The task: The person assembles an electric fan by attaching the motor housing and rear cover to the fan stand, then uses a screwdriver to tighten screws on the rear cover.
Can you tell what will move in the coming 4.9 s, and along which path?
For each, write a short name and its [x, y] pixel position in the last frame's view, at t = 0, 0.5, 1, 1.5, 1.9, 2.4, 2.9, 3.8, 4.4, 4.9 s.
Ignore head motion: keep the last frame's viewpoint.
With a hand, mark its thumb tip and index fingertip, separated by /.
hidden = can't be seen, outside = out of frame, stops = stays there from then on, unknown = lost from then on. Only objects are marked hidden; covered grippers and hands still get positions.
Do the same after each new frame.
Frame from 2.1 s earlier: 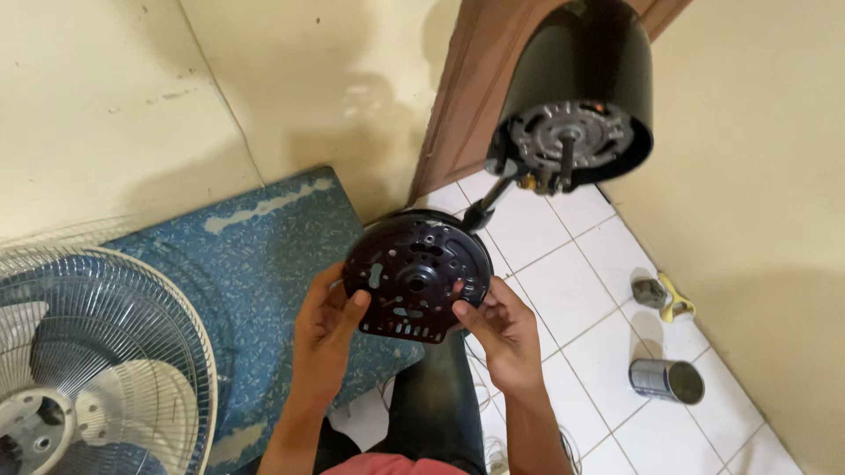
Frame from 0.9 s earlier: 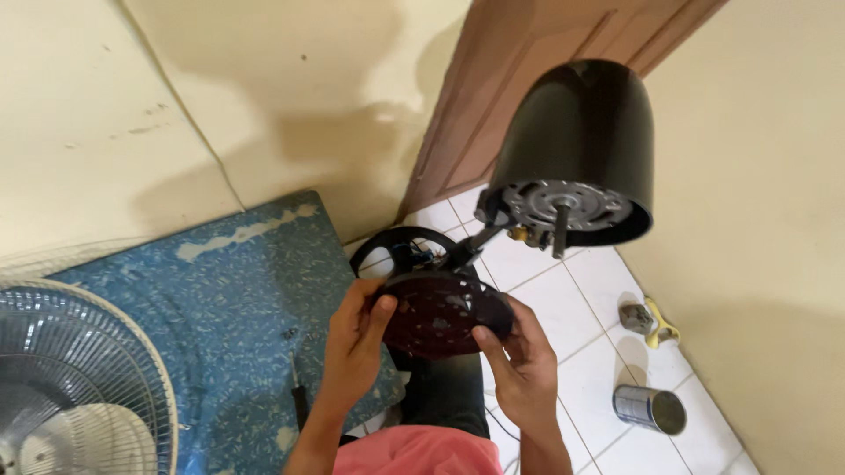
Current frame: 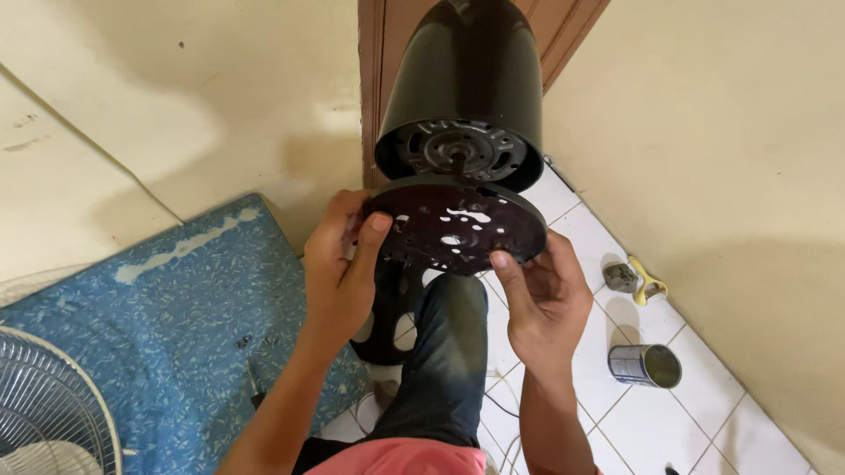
round black perforated motor cover: [453, 230] [453, 201] [454, 190] [449, 188] [453, 183] [455, 176] [459, 177] [461, 172] [463, 165] [465, 166]
black fan motor housing on stand: [463, 82] [463, 82] [463, 82] [463, 82] [461, 70] [466, 69] stops
left hand: [382, 215]/[387, 204] [384, 188]/[386, 181] [387, 179]/[388, 171] [387, 174]/[365, 147] [435, 146]/[425, 89] [440, 128]/[441, 88] [442, 130]/[454, 96] [444, 127]/[457, 83] [452, 123]/[458, 90] [454, 128]/[457, 93]
right hand: [498, 254]/[515, 224] [498, 224]/[517, 193] [493, 217]/[524, 184] [497, 201]/[545, 163] [491, 164]/[526, 116] [499, 154]/[521, 116] [496, 151]/[515, 107] [502, 161]/[523, 112] [508, 162]/[526, 109] [499, 169]/[526, 114]

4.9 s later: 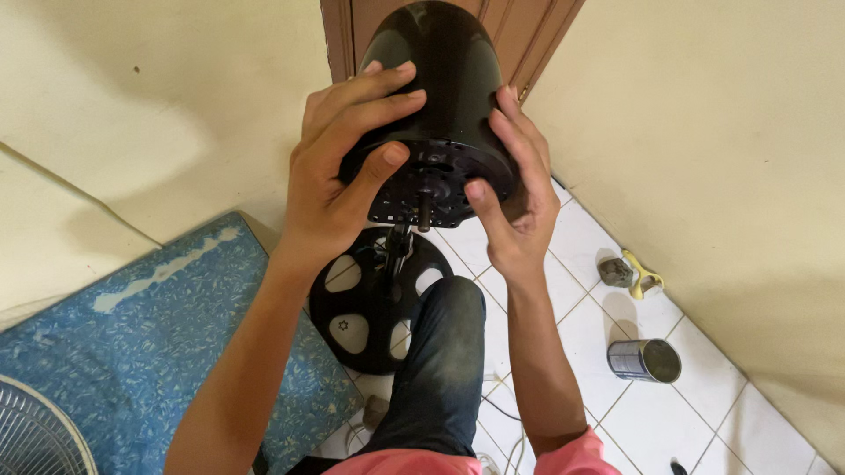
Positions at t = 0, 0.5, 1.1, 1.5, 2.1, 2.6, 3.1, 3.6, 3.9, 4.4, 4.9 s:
round black perforated motor cover: [429, 183] [420, 181] [432, 180] [424, 186] [403, 173] [424, 179] [420, 189] [422, 192] [422, 188] [423, 183] [433, 175]
black fan motor housing on stand: [430, 75] [423, 77] [434, 93] [427, 91] [408, 84] [424, 85] [426, 85] [426, 85] [425, 84] [422, 86] [406, 92]
left hand: [409, 147]/[413, 107] [413, 149]/[409, 98] [455, 180]/[458, 120] [452, 173]/[458, 107] [391, 218]/[314, 116] [382, 205]/[331, 119] [381, 154]/[379, 105] [397, 150]/[401, 102] [395, 146]/[403, 105] [393, 200]/[347, 89] [410, 209]/[346, 116]
right hand: [467, 184]/[493, 124] [449, 205]/[500, 129] [433, 213]/[485, 138] [433, 207]/[480, 141] [419, 223]/[500, 141] [454, 205]/[517, 147] [481, 164]/[496, 136] [477, 158]/[485, 129] [473, 158]/[485, 136] [475, 149]/[489, 130] [390, 179]/[427, 111]

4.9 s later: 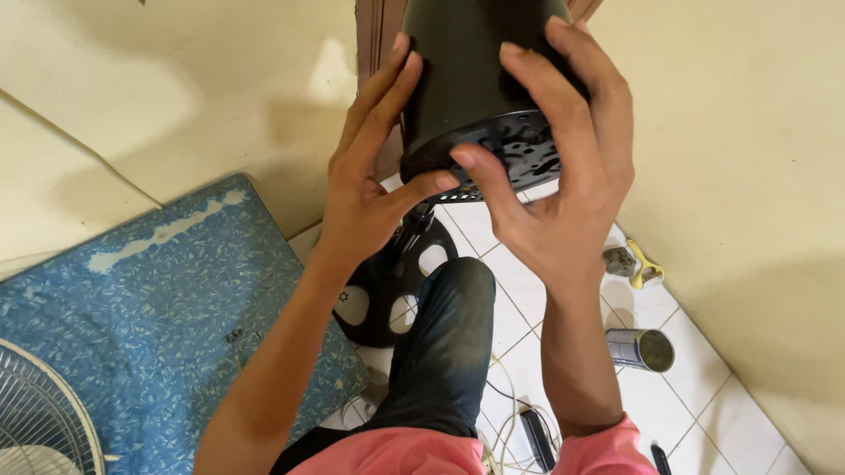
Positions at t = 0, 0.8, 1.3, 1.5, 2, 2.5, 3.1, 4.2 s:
round black perforated motor cover: [499, 148] [496, 152] [490, 150] [490, 149] [471, 138] [462, 136] [453, 125] [446, 112]
black fan motor housing on stand: [478, 55] [488, 53] [500, 52] [499, 51] [476, 48] [465, 50] [457, 47] [450, 46]
left hand: [461, 183]/[409, 75] [458, 161]/[411, 72] [477, 124]/[457, 29] [476, 123]/[457, 33] [458, 126]/[425, 23] [440, 135]/[400, 34] [443, 180]/[381, 100] [430, 166]/[394, 117]
right hand: [457, 147]/[514, 76] [507, 139]/[554, 67] [545, 145]/[575, 76] [539, 143]/[571, 79] [546, 147]/[562, 75] [527, 156]/[554, 87] [473, 189]/[478, 155] [473, 181]/[484, 143]

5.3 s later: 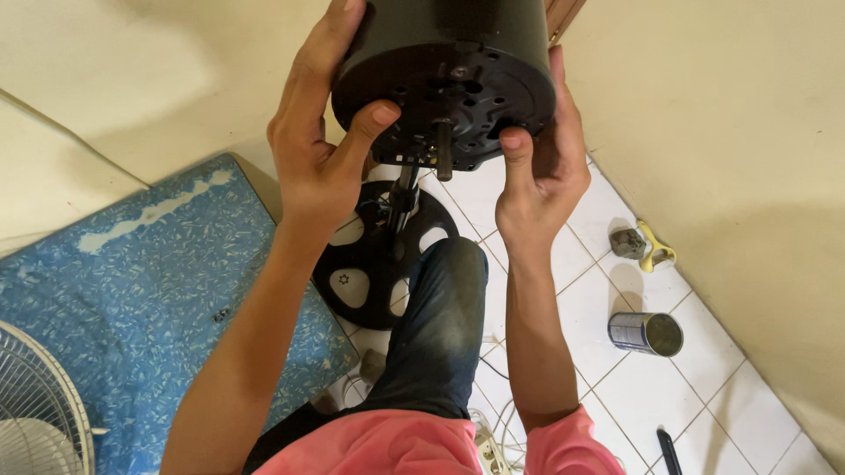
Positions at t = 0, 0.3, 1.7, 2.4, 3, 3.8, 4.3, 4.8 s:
round black perforated motor cover: [442, 106] [439, 102] [444, 95] [443, 97] [449, 97] [468, 111] stops
black fan motor housing on stand: [446, 21] [442, 21] [444, 29] [445, 29] [453, 24] [411, 82] [385, 117] [385, 117]
left hand: [398, 107]/[349, 23] [402, 138]/[342, 21] [411, 150]/[334, 38] [420, 168]/[333, 34] [435, 162]/[347, 38] [322, 235]/[295, 181] [232, 331]/[204, 300] [190, 395]/[168, 379]
right hand: [505, 135]/[547, 72] [490, 139]/[543, 69] [480, 153]/[545, 73] [463, 172]/[544, 70] [460, 164]/[490, 107] [434, 227]/[458, 180] [331, 278]/[332, 237] [257, 346]/[234, 317]

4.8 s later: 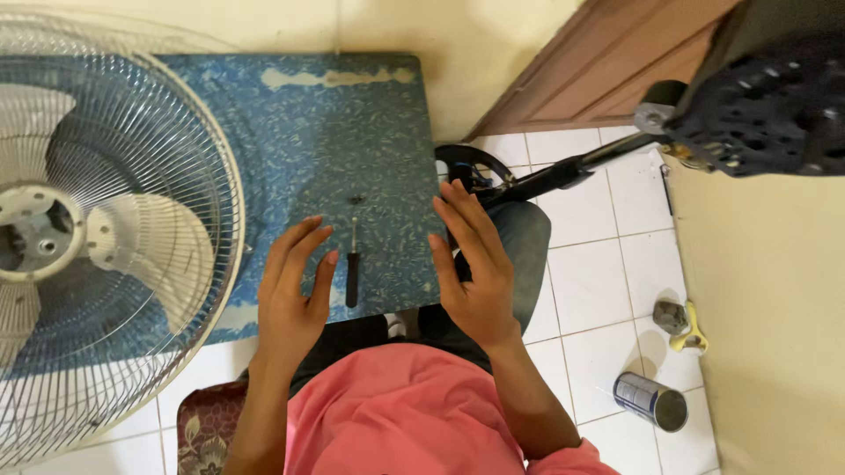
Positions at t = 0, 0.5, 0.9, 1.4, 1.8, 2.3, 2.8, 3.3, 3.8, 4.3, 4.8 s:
small metal screw: hidden [382, 221] [382, 221] [382, 221] [382, 221] [385, 220] [391, 253] [402, 288] [392, 300] [379, 295] [356, 293]
left hand: [333, 252]/[325, 229] [334, 272]/[326, 250] [360, 257]/[353, 237] [365, 236]/[359, 220] [364, 231]/[357, 210] [366, 230]/[359, 211] [381, 250]/[379, 239] [394, 286]/[393, 275] [386, 304]/[379, 296] [367, 301]/[373, 284] [352, 301]/[346, 283]
right hand: [433, 234]/[435, 200] [388, 253]/[380, 225] [389, 242]/[383, 222] [390, 225]/[387, 210] [388, 221]/[386, 205] [389, 216]/[386, 208] [398, 247]/[394, 235] [409, 280]/[411, 267] [415, 296]/[419, 281] [411, 297]/[411, 289] [393, 289]/[393, 274]

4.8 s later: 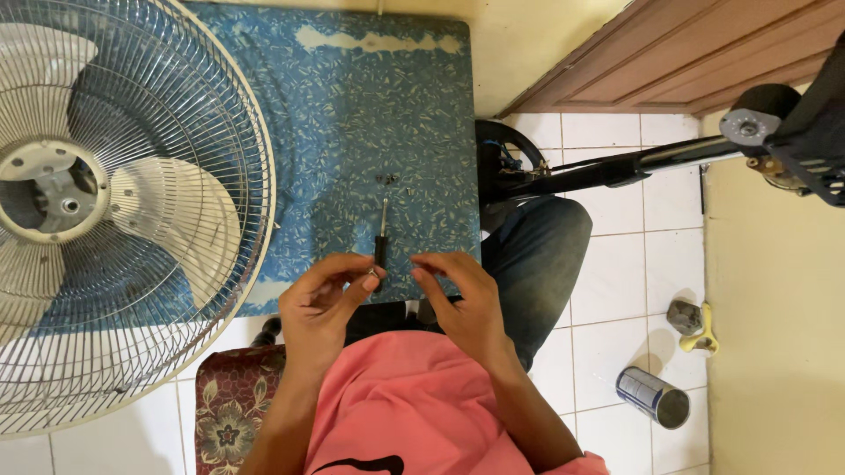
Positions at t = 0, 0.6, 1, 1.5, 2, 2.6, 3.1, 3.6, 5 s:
round black perforated motor cover: [816, 161] [816, 161] [816, 161] [816, 161] [816, 161] [816, 161] [816, 161] [816, 161] outside
black-handled screwdriver: [382, 244] [382, 244] [381, 238] [421, 250] [508, 278] [627, 305] [701, 295] [777, 279] [774, 296]
small metal screw: [374, 270] [347, 248] [350, 244] [372, 246] [455, 261] [574, 278] [640, 267] [720, 231] [734, 226]
left hand: [372, 281]/[369, 261] [344, 252]/[339, 238] [347, 246]/[339, 231] [370, 251]/[365, 238] [455, 263]/[445, 238] [593, 277]/[586, 251] [663, 269]/[660, 248] [726, 181]/[756, 207] [746, 244]/[739, 151]
right hand: [418, 273]/[419, 258] [366, 256]/[363, 230] [367, 251]/[374, 229] [418, 259]/[418, 226] [474, 273]/[476, 260] [587, 287]/[599, 278] [667, 276]/[673, 270] [753, 242]/[760, 242] [763, 232]/[777, 234]

